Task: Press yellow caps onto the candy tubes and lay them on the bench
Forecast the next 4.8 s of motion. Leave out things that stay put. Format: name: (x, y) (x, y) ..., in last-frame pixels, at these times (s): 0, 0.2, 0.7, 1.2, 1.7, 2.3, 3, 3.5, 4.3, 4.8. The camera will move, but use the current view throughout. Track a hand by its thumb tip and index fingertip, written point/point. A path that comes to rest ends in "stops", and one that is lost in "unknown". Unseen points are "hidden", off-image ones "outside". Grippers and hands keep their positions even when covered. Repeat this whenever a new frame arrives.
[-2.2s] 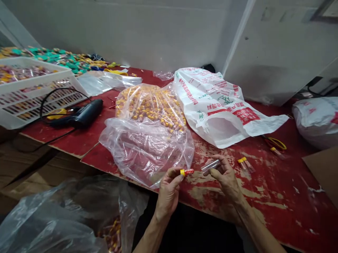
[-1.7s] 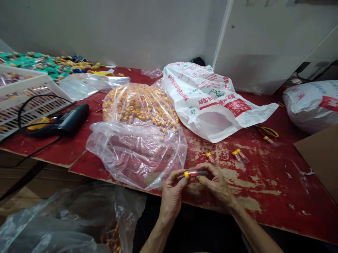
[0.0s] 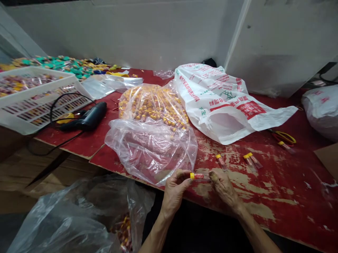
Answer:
yellow cap with red candy insert: (196, 176) (198, 177) (200, 178) (201, 178) (201, 178) (202, 179) (204, 179) (209, 181) (225, 161) (225, 161)
clear plastic tube: (203, 177) (203, 178) (207, 179) (206, 180) (207, 179) (209, 181) (211, 180) (215, 183) (229, 166) (229, 166)
left hand: (193, 179)/(191, 174) (195, 180)/(193, 174) (199, 180)/(198, 175) (199, 179)/(198, 174) (199, 180)/(198, 174) (200, 179)/(199, 174) (204, 180)/(202, 175) (206, 178)/(207, 173) (171, 136)/(172, 138) (170, 142)/(168, 142)
right hand: (210, 173)/(209, 183) (209, 176)/(208, 182) (215, 177)/(211, 179) (214, 177)/(212, 183) (213, 179)/(211, 180) (218, 177)/(213, 180) (217, 180)/(214, 179) (221, 174)/(221, 193) (235, 152)/(234, 152) (231, 127)/(234, 125)

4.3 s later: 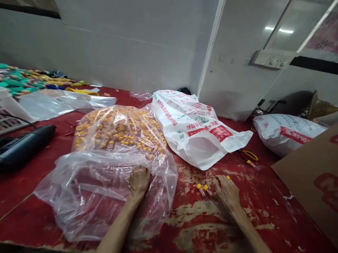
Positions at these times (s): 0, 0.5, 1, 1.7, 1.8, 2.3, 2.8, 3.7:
yellow cap with red candy insert: hidden (143, 176) (134, 183) (195, 230) (198, 236) (193, 240) (191, 231) (187, 231)
clear plastic tube: hidden hidden hidden (206, 228) (208, 234) (200, 237) (198, 229) (196, 230)
left hand: (147, 169)/(148, 171) (145, 179)/(142, 178) (134, 186)/(128, 184) (193, 238)/(188, 227) (196, 244)/(192, 232) (192, 247)/(190, 237) (186, 239)/(185, 228) (181, 239)/(182, 231)
right hand: (216, 179)/(214, 179) (208, 150)/(210, 148) (207, 146)/(208, 145) (204, 230)/(202, 225) (203, 239)/(202, 233) (200, 231)/(193, 219) (201, 221)/(195, 212) (201, 218)/(203, 235)

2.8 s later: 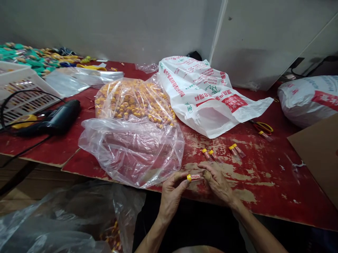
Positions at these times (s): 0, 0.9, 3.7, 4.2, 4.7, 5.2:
yellow cap with red candy insert: (193, 177) (191, 176) hidden (223, 147) stops
clear plastic tube: (199, 176) (199, 175) hidden (226, 152) stops
yellow cap with red candy insert: hidden hidden hidden hidden (152, 152) (189, 169)
clear plastic tube: hidden hidden hidden hidden (222, 141) (207, 166)
right hand: (202, 171)/(197, 166) (202, 169)/(203, 181) unknown

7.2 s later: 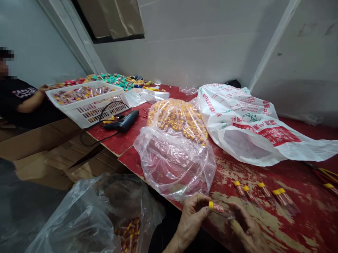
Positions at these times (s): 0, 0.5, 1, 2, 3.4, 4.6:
yellow cap with red candy insert: (215, 207) (218, 207) (221, 209) (223, 212) (257, 185) (257, 185)
clear plastic tube: (224, 212) (228, 212) (230, 213) (232, 216) (263, 193) (263, 193)
left hand: (213, 209)/(213, 204) (217, 208)/(216, 203) (220, 210)/(220, 205) (222, 212)/(223, 208) (197, 143)/(198, 143) (213, 202)/(207, 193)
right hand: (229, 215)/(225, 210) (237, 211)/(234, 225) (236, 211)/(233, 218) (237, 208)/(237, 224) (254, 154)/(251, 154) (230, 205)/(234, 198)

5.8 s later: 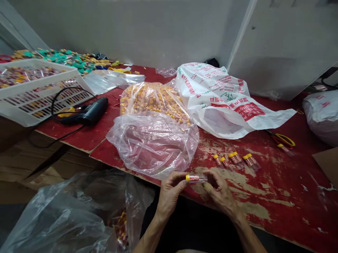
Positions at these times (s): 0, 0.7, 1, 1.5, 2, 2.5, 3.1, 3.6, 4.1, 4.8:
yellow cap with red candy insert: (192, 178) (195, 178) (200, 172) (201, 160) stops
clear plastic tube: (199, 179) (202, 181) (206, 175) (204, 167) stops
yellow cap with red candy insert: hidden hidden hidden hidden hidden (171, 160) (197, 175) (205, 191) (204, 194) (200, 187)
clear plastic tube: hidden hidden hidden hidden hidden hidden (214, 175) (213, 194) (212, 196) (206, 188)
left hand: (188, 180)/(188, 176) (192, 180)/(192, 175) (178, 165)/(180, 164) unknown
right hand: (203, 181)/(202, 179) (206, 184)/(203, 184) (212, 176)/(207, 178) (215, 177)/(211, 168) (223, 125)/(220, 126) (220, 125)/(219, 119) (217, 183)/(209, 168) (211, 195)/(205, 191) (210, 197)/(206, 191) (206, 186)/(204, 186)

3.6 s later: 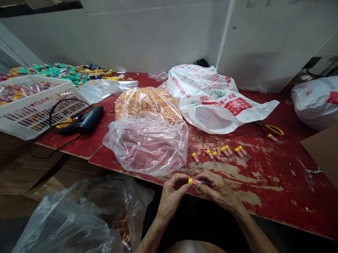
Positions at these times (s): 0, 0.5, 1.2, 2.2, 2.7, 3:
yellow cap with red candy insert: (194, 182) (194, 185) (191, 180) (202, 162) (202, 157) (202, 154)
clear plastic tube: (201, 183) (201, 186) (196, 180) (208, 165) (206, 162) (206, 160)
left hand: (191, 184)/(190, 179) (192, 188)/(190, 182) (189, 182)/(188, 178) (174, 162)/(175, 159) unknown
right hand: (200, 185)/(194, 182) (200, 187)/(197, 183) (197, 178)/(196, 179) (211, 167)/(209, 164) (207, 166)/(207, 162) (216, 152)/(212, 152)

